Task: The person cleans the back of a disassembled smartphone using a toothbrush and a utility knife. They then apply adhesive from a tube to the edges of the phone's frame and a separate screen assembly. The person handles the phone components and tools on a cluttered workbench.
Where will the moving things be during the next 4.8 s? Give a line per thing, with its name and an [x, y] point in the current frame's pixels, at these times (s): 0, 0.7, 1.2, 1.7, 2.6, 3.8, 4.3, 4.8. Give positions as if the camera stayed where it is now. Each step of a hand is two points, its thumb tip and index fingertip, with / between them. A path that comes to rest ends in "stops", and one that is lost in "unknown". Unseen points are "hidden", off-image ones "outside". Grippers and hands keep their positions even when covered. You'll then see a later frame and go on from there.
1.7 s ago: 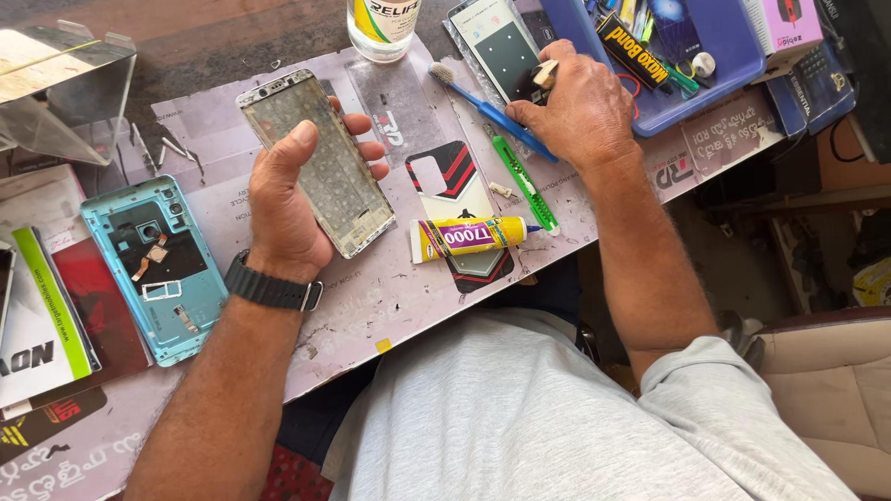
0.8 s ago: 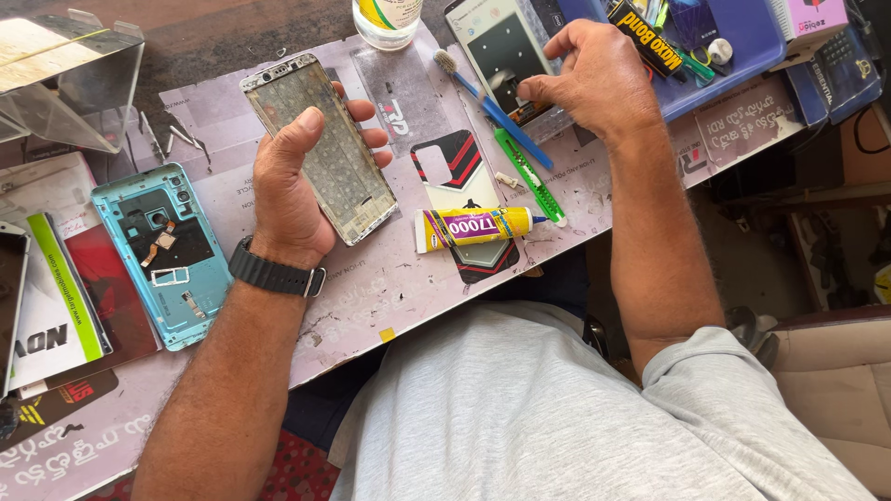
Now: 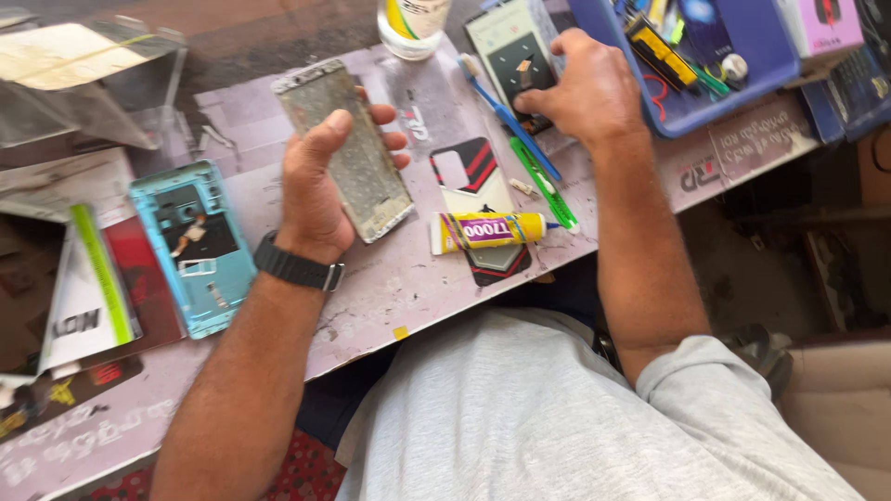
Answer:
silver phone frame: [344, 149] [323, 156] [359, 199] [351, 202] [350, 216] stops
phone screen assembly with flex cable: [518, 70] [531, 66] [447, 148] [432, 158] [448, 178] [389, 158] [361, 177] [345, 196]
left hand: [339, 119]/[362, 95] [313, 129]/[341, 98] [356, 203]/[400, 146] [344, 195]/[388, 144] [341, 225]/[396, 169] [283, 166]/[363, 161] [284, 174]/[348, 162] [282, 168]/[341, 151]
right hand: [521, 105]/[560, 51] [534, 110]/[542, 80] [464, 184]/[459, 149] [457, 171]/[414, 170] [503, 162]/[430, 187] [367, 229]/[406, 131] [358, 245]/[367, 145] [342, 253]/[348, 154]

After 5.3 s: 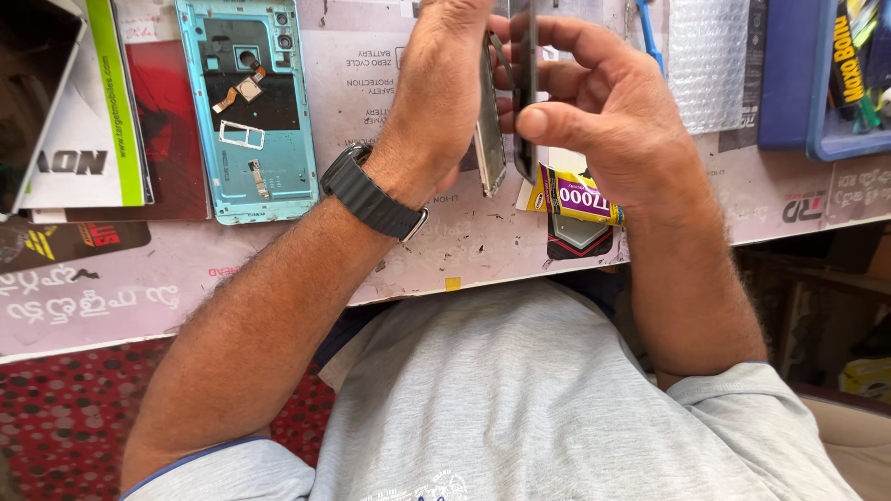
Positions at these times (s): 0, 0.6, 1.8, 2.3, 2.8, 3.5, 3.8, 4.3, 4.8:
silver phone frame: [490, 111] [499, 150] [461, 71] [481, 68] [486, 61] [508, 20] [511, 16] [450, 33] [443, 77]
phone screen assembly with flex cable: [525, 77] [532, 84] [519, 63] [574, 57] [814, 69] [746, 10] [751, 7] [682, 40] [682, 40]
yellow T7000 adhesive tube: [578, 198] [578, 198] [578, 198] [578, 198] [578, 198] [578, 198] [578, 198] [578, 198] [670, 133]
left hand: outside/[504, 20] outside/[536, 27] outside/[510, 11] outside/[510, 5] outside outside outside outside outside/[480, 4]
right hand: [528, 120]/[520, 28] [554, 118]/[537, 38] [487, 146]/[540, 0] [569, 148]/[590, 10] [854, 79]/[734, 37] [761, 33]/[734, 20] [766, 32]/[739, 14] [634, 201]/[648, 162] [617, 202]/[610, 149]

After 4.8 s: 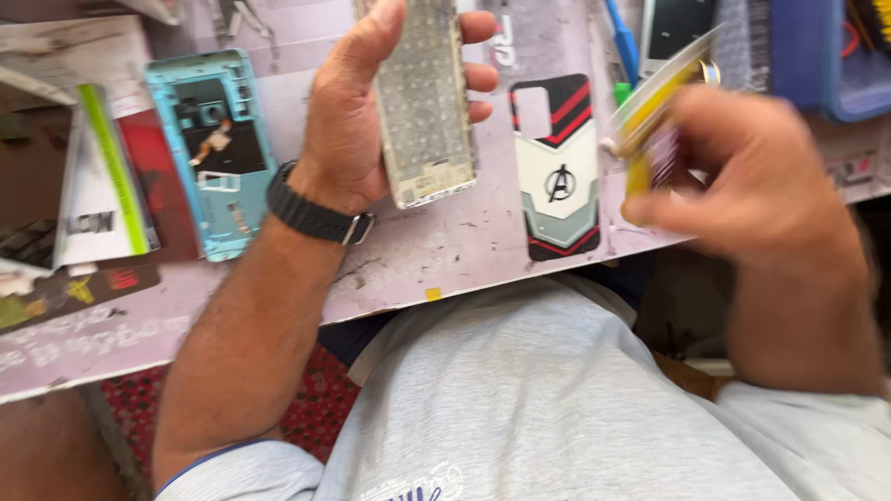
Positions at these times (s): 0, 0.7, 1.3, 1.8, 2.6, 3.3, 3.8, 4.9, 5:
silver phone frame: [422, 95] [452, 127] [453, 121] [492, 113] stops
yellow T7000 adhesive tube: [657, 125] [618, 83] [649, 66] [658, 67] [658, 127] [712, 164] [719, 176] [769, 168] [778, 161]
left hand: [375, 4]/[458, 15] [430, 59]/[491, 62] [452, 102]/[400, 25] [519, 140]/[517, 129] [489, 152]/[491, 164] [578, 285]/[561, 291] [586, 240]/[587, 244] [529, 138]/[528, 156] [544, 168]/[542, 195]
right hand: [629, 199]/[618, 142] [617, 84]/[585, 86] [637, 65]/[614, 64] [651, 67]/[623, 46] [634, 143]/[638, 105] [730, 182]/[698, 149] [713, 204]/[710, 168] [693, 205]/[733, 150] [723, 201]/[749, 147]

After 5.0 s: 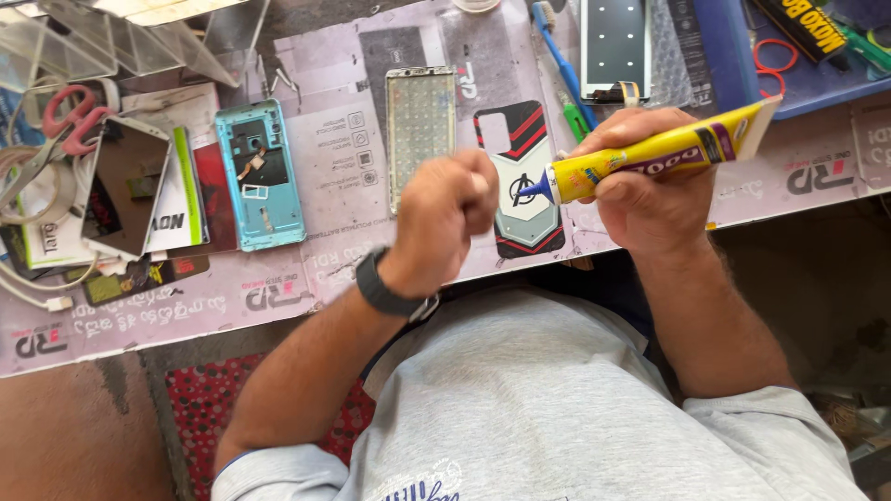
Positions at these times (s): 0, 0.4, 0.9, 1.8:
yellow T7000 adhesive tube: [657, 154] [658, 152] [640, 176] [649, 203]
left hand: [481, 182]/[480, 202] [521, 228]/[522, 214] [496, 211]/[500, 218] [515, 209]/[515, 226]
right hand: [607, 186]/[617, 143] [620, 184]/[620, 143] [583, 207]/[601, 165] [603, 237]/[614, 190]

